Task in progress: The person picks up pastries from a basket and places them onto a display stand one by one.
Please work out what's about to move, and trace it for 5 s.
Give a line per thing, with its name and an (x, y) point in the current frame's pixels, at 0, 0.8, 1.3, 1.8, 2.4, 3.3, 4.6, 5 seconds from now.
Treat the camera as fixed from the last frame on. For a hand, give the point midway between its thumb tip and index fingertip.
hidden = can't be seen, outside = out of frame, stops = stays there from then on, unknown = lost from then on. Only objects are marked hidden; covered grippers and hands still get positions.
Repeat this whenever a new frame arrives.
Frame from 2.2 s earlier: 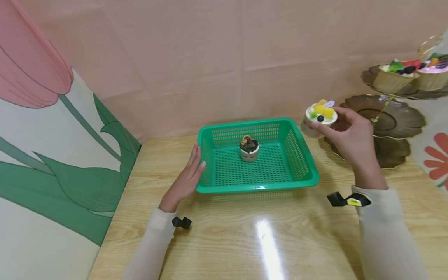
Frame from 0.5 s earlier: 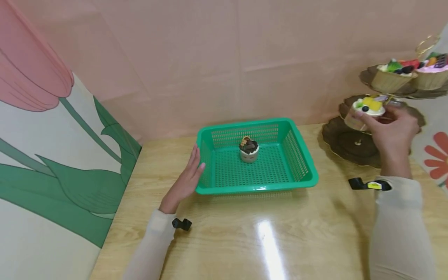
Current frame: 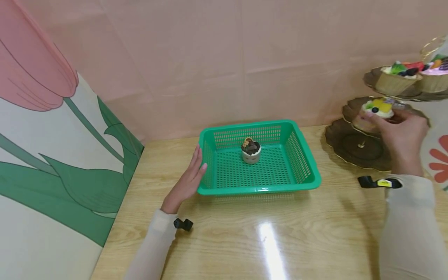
right hand: (386, 111) (385, 113) (389, 119) (385, 117) (341, 112) (273, 111) (261, 145) (262, 148)

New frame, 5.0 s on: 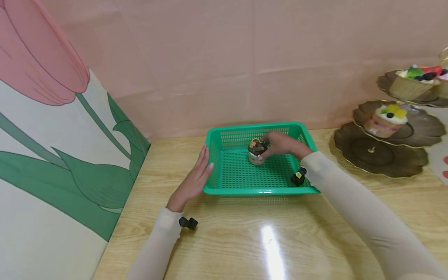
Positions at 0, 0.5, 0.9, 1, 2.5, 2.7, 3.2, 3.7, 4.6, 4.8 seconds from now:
cupcake with chocolate topping: (258, 152) (258, 152) (258, 151) (258, 150) (263, 126) (267, 127) (279, 128) (291, 131) (316, 134) (322, 134)
right hand: (268, 150) (268, 150) (267, 149) (266, 150) (272, 125) (276, 126) (288, 127) (302, 130) (328, 133) (334, 132)

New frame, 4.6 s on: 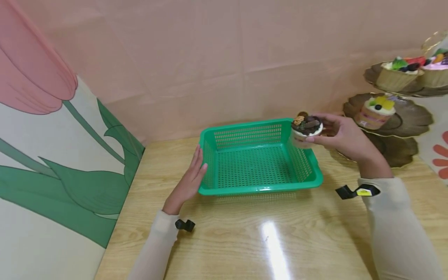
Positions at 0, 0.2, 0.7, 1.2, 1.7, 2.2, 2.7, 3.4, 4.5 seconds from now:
cupcake with chocolate topping: (306, 130) (312, 129) (335, 129) (357, 132) (385, 134) (421, 128) (431, 121) (421, 115) (410, 112)
right hand: (318, 128) (323, 127) (347, 127) (372, 126) (401, 129) (435, 123) (441, 119) (431, 111) (421, 103)

